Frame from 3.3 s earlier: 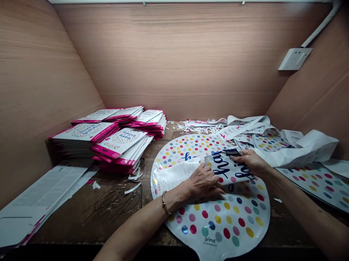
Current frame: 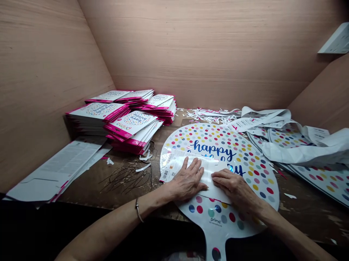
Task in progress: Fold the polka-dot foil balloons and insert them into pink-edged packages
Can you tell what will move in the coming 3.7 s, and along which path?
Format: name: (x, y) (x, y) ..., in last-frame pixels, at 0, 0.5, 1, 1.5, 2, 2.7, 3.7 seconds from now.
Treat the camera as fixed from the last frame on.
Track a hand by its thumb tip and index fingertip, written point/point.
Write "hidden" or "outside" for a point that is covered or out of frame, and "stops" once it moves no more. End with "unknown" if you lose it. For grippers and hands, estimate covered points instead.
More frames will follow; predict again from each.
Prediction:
pink-edged white package: (195, 176) (194, 176) (200, 181) (186, 178) (181, 176) (185, 170) (193, 192)
left hand: (209, 188)/(204, 171) (208, 187)/(203, 171) (200, 188)/(203, 178) (192, 232)/(185, 206) (173, 210)/(174, 213) (174, 187)/(170, 194) (190, 204)/(187, 216)

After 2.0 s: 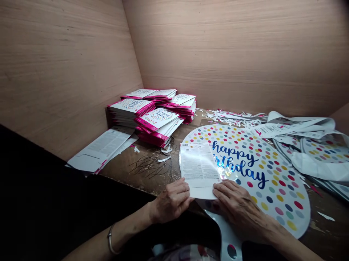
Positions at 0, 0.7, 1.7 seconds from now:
pink-edged white package: (200, 170) (203, 165) (221, 178)
left hand: (191, 198)/(191, 202) (191, 179)/(187, 184) (220, 185)/(215, 196)
right hand: (218, 198)/(214, 199) (215, 181)/(215, 187) (246, 187)/(226, 175)

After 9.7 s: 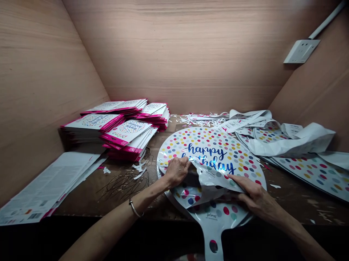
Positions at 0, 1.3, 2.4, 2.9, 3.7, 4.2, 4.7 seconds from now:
polka-dot foil birthday balloon: (212, 173) (208, 149) (239, 60) (213, 164) (196, 172) (199, 169) (193, 169)
left hand: (188, 161)/(186, 169) (179, 137)/(174, 139) (167, 50)/(165, 62) (167, 156)/(168, 150) (215, 203)/(215, 197) (213, 198)/(212, 197) (172, 179)/(172, 161)
right hand: (239, 192)/(227, 176) (237, 146)/(240, 150) (303, 63)/(304, 66) (265, 199)/(254, 192) (172, 159)/(172, 160) (177, 151)/(176, 150) (218, 197)/(202, 195)

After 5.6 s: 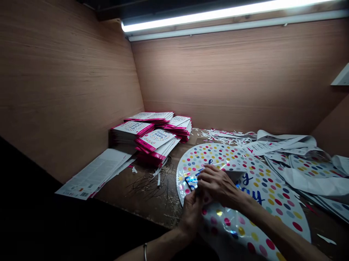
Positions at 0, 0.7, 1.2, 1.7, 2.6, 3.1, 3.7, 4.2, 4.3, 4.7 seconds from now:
polka-dot foil birthday balloon: (215, 190) (211, 183) (218, 202) (212, 186) (221, 175) (226, 174) (221, 185) (222, 189) (223, 190) (217, 190)
left hand: (207, 189)/(209, 193) (198, 182)/(199, 182) (205, 229)/(216, 229) (195, 186)/(195, 185) (217, 163)/(213, 165) (229, 173)/(225, 162) (223, 188)/(219, 171) (227, 223)/(229, 185) (226, 223)/(229, 185) (215, 176)/(210, 172)
right hand: (201, 185)/(199, 189) (227, 177)/(225, 159) (251, 202)/(238, 198) (231, 181)/(232, 173) unknown

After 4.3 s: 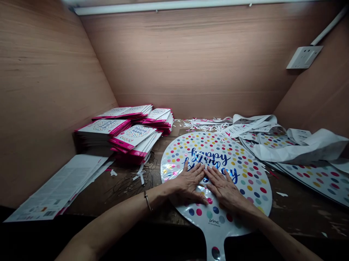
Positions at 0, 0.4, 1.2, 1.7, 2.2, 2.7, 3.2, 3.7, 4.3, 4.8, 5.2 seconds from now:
polka-dot foil birthday balloon: (204, 175) (199, 176) (199, 189) (226, 174) (254, 159) (249, 174) (236, 171) (223, 171) (224, 187) (217, 198) hidden
pink-edged white package: (57, 186) (57, 186) (57, 186) (49, 193) (196, 182) (191, 175) (189, 176) (188, 177) (195, 179) (195, 180) (195, 178)
left hand: (208, 203)/(209, 170) (196, 164)/(192, 161) (155, 187)/(152, 166) (36, 220)/(46, 208) (184, 210)/(182, 193) (226, 197)/(213, 184) (229, 199)/(216, 187) (231, 205)/(220, 193) (193, 177)/(188, 164) (184, 180)/(185, 167) (186, 183)/(184, 165)
right hand: (207, 184)/(203, 170) (205, 190)/(201, 175) (209, 183)/(205, 182) unknown

